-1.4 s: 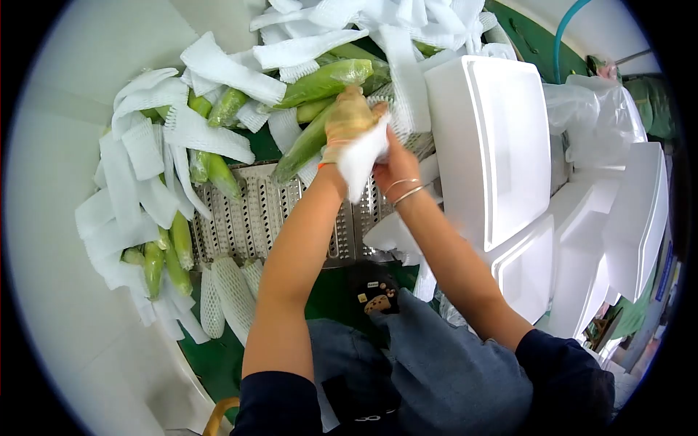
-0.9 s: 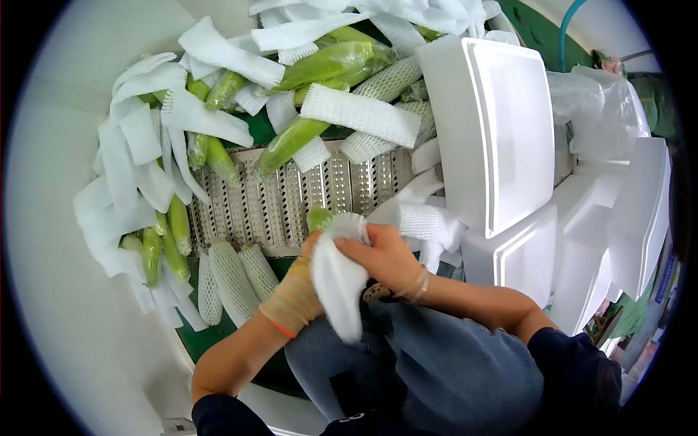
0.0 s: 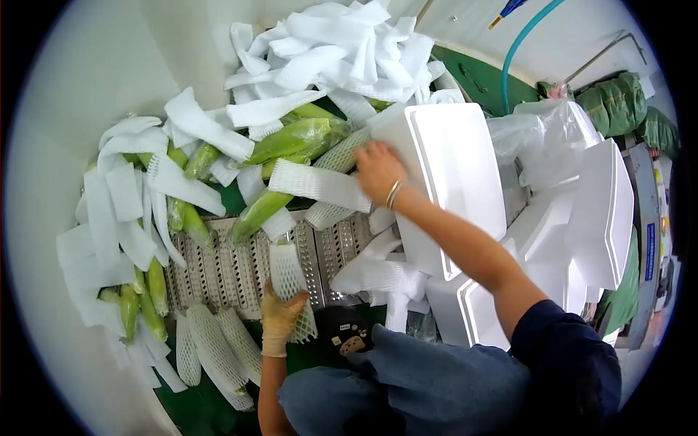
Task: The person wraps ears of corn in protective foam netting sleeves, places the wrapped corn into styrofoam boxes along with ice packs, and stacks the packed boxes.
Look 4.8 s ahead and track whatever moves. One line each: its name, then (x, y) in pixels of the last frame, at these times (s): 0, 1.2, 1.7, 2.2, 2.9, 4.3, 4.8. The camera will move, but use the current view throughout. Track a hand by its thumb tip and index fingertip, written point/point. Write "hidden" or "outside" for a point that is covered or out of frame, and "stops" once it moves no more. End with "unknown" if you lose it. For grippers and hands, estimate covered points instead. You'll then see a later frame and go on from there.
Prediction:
ear of corn: (290, 283) (266, 311) (267, 311) (265, 317) (270, 297) outside outside
white foam net sleeve: (291, 289) (267, 314) (267, 316) (267, 319) (270, 297) outside outside
corn in foam netting: (342, 153) (342, 153) (336, 158) (297, 257) (355, 311) outside outside
corn in foam netting: (336, 207) (336, 207) (336, 207) (325, 304) outside stops
white foam net sleeve: (320, 184) (320, 184) (320, 184) (258, 225) (223, 247) hidden hidden
left hand: (303, 297)/(284, 278) (283, 324)/(253, 307) (281, 325)/(253, 307) (266, 321)/(262, 310) (284, 327)/(257, 294) unknown
right hand: (362, 173)/(362, 160) (416, 178)/(405, 159) (359, 159)/(346, 135) (293, 276)/(310, 252) (344, 301)/(335, 302) outside unknown

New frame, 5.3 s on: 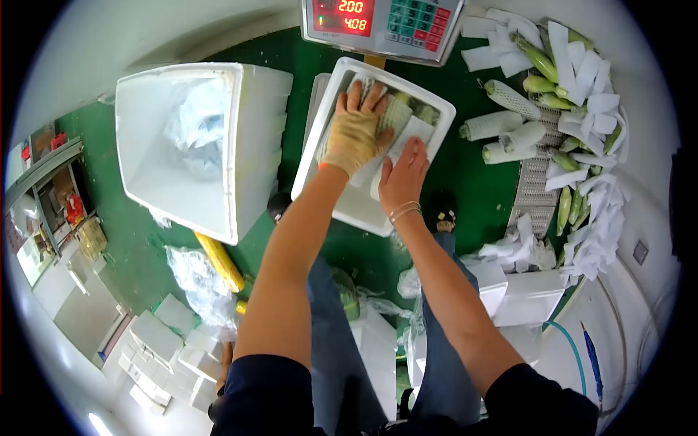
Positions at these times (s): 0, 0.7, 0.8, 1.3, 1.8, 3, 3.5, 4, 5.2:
ear of corn: (347, 118) hidden hidden hidden (344, 127) (420, 284) (413, 266) (323, 332) (340, 329)
white foam net sleeve: (347, 118) hidden hidden hidden (346, 122) (422, 282) (415, 264) (322, 333) (339, 331)
corn in foam netting: (410, 142) (406, 142) (405, 142) (403, 143) (403, 143) (360, 292) (344, 267) (312, 329) (329, 318)
corn in foam netting: (387, 125) (381, 129) (380, 129) (376, 131) (376, 131) (388, 276) (379, 255) (313, 320) (329, 318)
white styrofoam box: (373, 145) (373, 145) (373, 145) (373, 145) (373, 145) (381, 296) (377, 279) (319, 307) (327, 299)
ice pack: hidden (212, 104) (228, 100) (252, 183) (353, 196) (346, 298) (349, 277) (334, 297) (342, 299)
green bag of husks: (345, 294) (345, 294) (345, 294) (345, 294) (345, 294) (345, 294) (258, 266) (253, 270) (253, 270)
left hand: (389, 129)/(385, 96) (244, 221)/(235, 211) (274, 227)/(270, 220) (289, 242)/(294, 236) (299, 186)/(283, 159) (406, 309)/(413, 298) (406, 291)/(413, 284) (341, 333)/(349, 332) (350, 299)/(362, 298)
right hand: (390, 160)/(412, 138) (214, 122)/(201, 96) (232, 115)/(218, 88) (249, 224)/(248, 152) (392, 212)/(415, 197) (342, 320)/(352, 330) (266, 268)/(273, 265) (288, 309)/(288, 297) (298, 300)/(289, 295)

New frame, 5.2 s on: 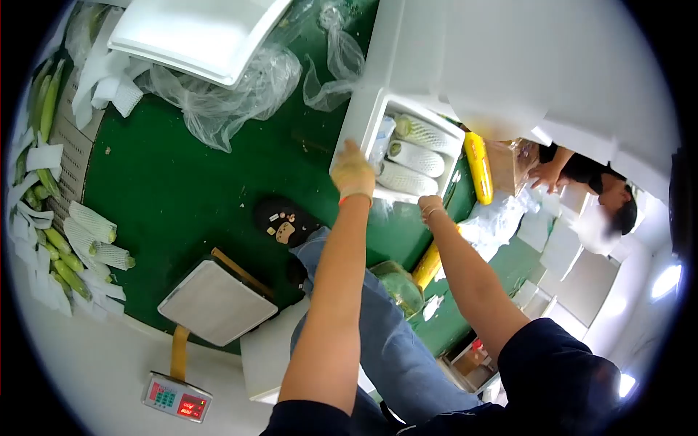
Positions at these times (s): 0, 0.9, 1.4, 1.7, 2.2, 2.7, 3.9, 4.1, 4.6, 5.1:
white styrofoam box: (401, 147) (411, 166) (411, 166) (411, 166) (411, 166) hidden hidden hidden hidden hidden
white styrofoam box: (196, 33) (201, 16) (212, 315) (226, 316) stops
white foam net sleeve: hidden hidden hidden hidden hidden (203, 41) (203, 41) (200, 36) (205, 80) (174, 36)
left hand: (358, 164)/(347, 143) (174, 217)/(169, 212) (248, 352)/(251, 352) (256, 351)/(262, 357) (101, 282)/(96, 289) (84, 223)/(78, 247) (63, 84)/(55, 84) (87, 51)/(83, 49) (75, 52)/(79, 57) (62, 52)/(63, 49)
right hand: (418, 199)/(421, 207) (208, 85)/(212, 58) (243, 380)/(226, 369) (141, 241)/(125, 230) (85, 72)/(77, 79) (82, 90)/(71, 88) outside outside unknown

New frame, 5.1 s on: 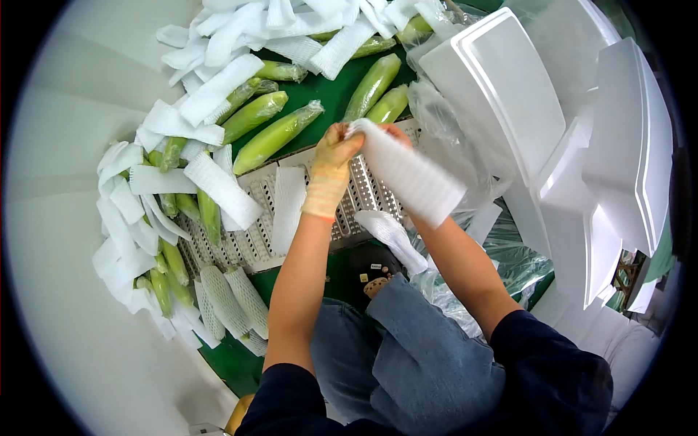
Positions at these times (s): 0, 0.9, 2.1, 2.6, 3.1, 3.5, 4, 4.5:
ear of corn: (386, 107) (347, 175) (219, 344) stops
white foam net sleeve: (409, 174) (348, 164) (219, 344) stops
ear of corn: (372, 87) (372, 87) (372, 87) (372, 87) (372, 87) (372, 87) (372, 75) (351, 216)
white foam net sleeve: (390, 240) (390, 240) (390, 240) (390, 240) (390, 240) (380, 196) (360, 112) (387, 244)
left hand: (356, 137)/(357, 128) (327, 173)/(321, 174) outside outside (266, 403)/(266, 392) (324, 189)/(327, 175) (347, 81)/(335, 85) (367, 228)/(353, 205)
right hand: (364, 131)/(362, 133) (349, 161)/(352, 166) (510, 404)/(511, 394) (525, 414)/(522, 409) (475, 278)/(471, 265) (355, 165)/(357, 156) (377, 92)/(372, 97) (360, 189)/(363, 195)

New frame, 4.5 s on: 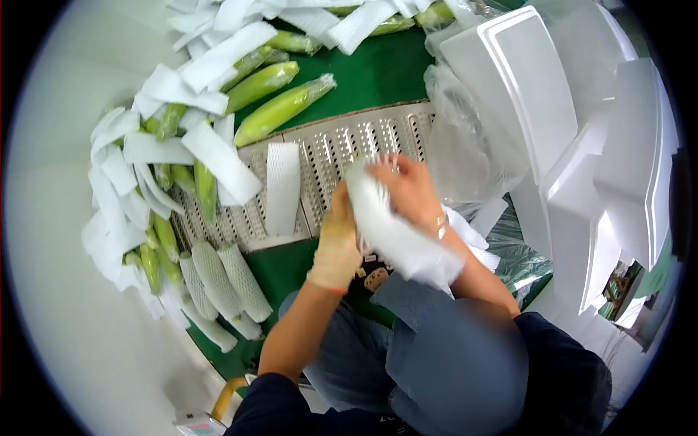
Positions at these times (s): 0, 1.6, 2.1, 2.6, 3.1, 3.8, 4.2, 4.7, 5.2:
ear of corn: (362, 196) (261, 277) stops
white foam net sleeve: (398, 229) (261, 279) stops
ear of corn: (284, 110) (284, 110) (290, 106) (275, 186) (326, 132) (243, 281) stops
white foam net sleeve: (282, 187) (313, 179) (332, 79) (309, 200) (325, 135) (242, 282) stops
ear of corn: (205, 191) (205, 191) (205, 191) (205, 191) (205, 191) (205, 191) (205, 191) (224, 202) (245, 212)
white foam net sleeve: (220, 163) (220, 163) (220, 163) (220, 163) (220, 163) (265, 200) (194, 163) (226, 256) (289, 230)
left hand: (378, 210)/(365, 185) (305, 136)/(305, 122) (293, 96)/(309, 103) (247, 182)/(271, 172) (267, 159)/(253, 144) (195, 247)/(186, 236) (190, 184)/(187, 177) (253, 232)/(242, 219) (249, 216)/(244, 201)
right hand: (376, 167)/(376, 174) (309, 129)/(309, 125) (316, 94)/(316, 85) (251, 155)/(265, 158) (296, 163)/(290, 176) (214, 188)/(210, 183) (218, 154)/(214, 160) (235, 220)/(239, 205) (240, 183)/(245, 187)

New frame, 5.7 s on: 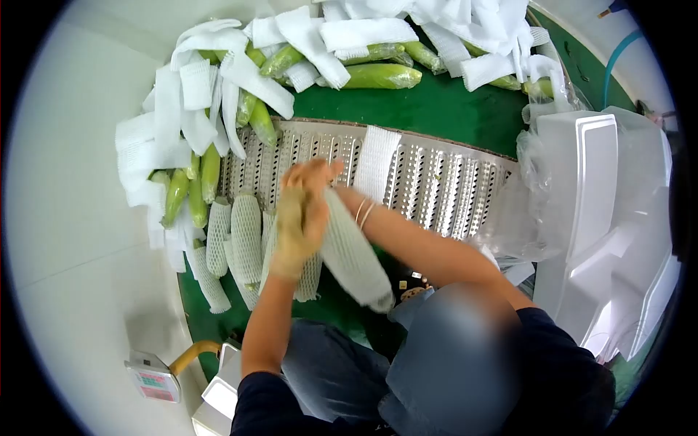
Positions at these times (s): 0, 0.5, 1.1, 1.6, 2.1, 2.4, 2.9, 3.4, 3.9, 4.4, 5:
ear of corn: (310, 272) (310, 272) (310, 272) (310, 272) (310, 272) (310, 272) (310, 272) (236, 348) (209, 390) (195, 414) hidden
white foam net sleeve: (310, 275) (310, 275) (310, 275) (310, 275) (310, 275) (310, 275) (310, 275) (237, 352) (210, 392) (195, 414) hidden
ear of corn: (283, 252) (283, 252) (283, 252) (283, 252) (283, 252) (283, 252) (294, 253) (246, 372) (240, 418) (189, 417) hidden
white foam net sleeve: (283, 253) (283, 253) (283, 253) (283, 253) (283, 253) (283, 253) (294, 253) (247, 372) (239, 417) (189, 417) hidden
ear of corn: (351, 249) (218, 244) (215, 267) (215, 267) (215, 267) (215, 267) (215, 267) hidden hidden hidden hidden
white foam net sleeve: (353, 251) (219, 245) (215, 269) (215, 269) (215, 269) (215, 269) (215, 269) hidden hidden hidden hidden
ear of corn: (378, 76) (378, 76) (378, 76) (364, 78) (349, 155) (362, 145) (337, 265) (253, 338) (251, 408) (198, 408) hidden
white foam net sleeve: (375, 163) (369, 181) (437, 121) (383, 106) (349, 160) (358, 151) (333, 271) (246, 346) (250, 411) (199, 409) hidden
corn in foam netting: (246, 239) (246, 239) (246, 239) (246, 239) (246, 239) (246, 239) (246, 239) (246, 239) (246, 239) (246, 239) (254, 266)
corn in foam netting: hidden hidden hidden hidden hidden hidden hidden (219, 267) (219, 267) (219, 267) (214, 300)
left hand: (334, 201)/(331, 170) (229, 248)/(203, 242) (385, 107)/(383, 100) (371, 77)/(395, 81) (347, 172)/(348, 172) (369, 174)/(365, 177) (301, 263)/(277, 243) (264, 384)/(265, 358) (241, 416)/(245, 408) (194, 369)/(179, 358) (215, 303)/(210, 291)
right hand: (310, 187)/(302, 196) (341, 142)/(358, 113) (396, 106)/(400, 102) (385, 75)/(393, 74) (377, 152)/(380, 153) (366, 150)/(381, 133) (338, 276)/(331, 263) (276, 363)/(269, 329) (254, 417)/(255, 395) (232, 294)/(243, 271) (242, 272)/(257, 256)

